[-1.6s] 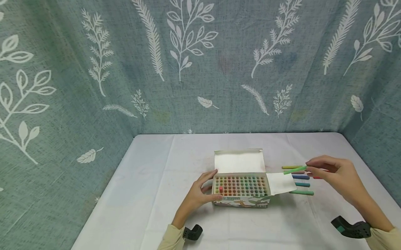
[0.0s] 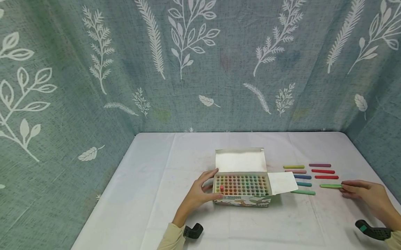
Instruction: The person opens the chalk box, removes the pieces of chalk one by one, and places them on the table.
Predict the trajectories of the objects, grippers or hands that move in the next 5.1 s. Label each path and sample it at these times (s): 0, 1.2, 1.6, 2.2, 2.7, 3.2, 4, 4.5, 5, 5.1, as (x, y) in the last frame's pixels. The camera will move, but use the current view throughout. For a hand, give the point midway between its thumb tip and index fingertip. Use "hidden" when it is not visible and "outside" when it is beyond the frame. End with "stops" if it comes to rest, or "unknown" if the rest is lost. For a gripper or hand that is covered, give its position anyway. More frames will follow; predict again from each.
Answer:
coral red chalk stick: (222, 189) (222, 189) (222, 189) (222, 189) (222, 189) (222, 189) (222, 187) (222, 185) (239, 177) (245, 176)
right hand: (339, 183) (307, 170) (289, 169) (257, 174) (234, 180) (219, 183) (212, 188) (212, 182) (233, 173) (240, 172)

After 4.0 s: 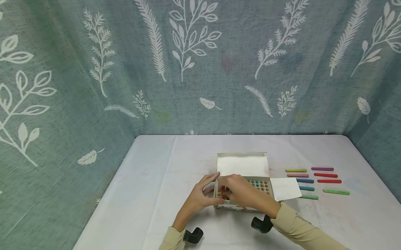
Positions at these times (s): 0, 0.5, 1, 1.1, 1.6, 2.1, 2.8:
coral red chalk stick: (223, 191) (223, 190) (241, 182) (247, 181) (278, 176) (307, 183) (332, 195)
right hand: (214, 192) (213, 186) (235, 178) (243, 176) (274, 171) (306, 175) (333, 188)

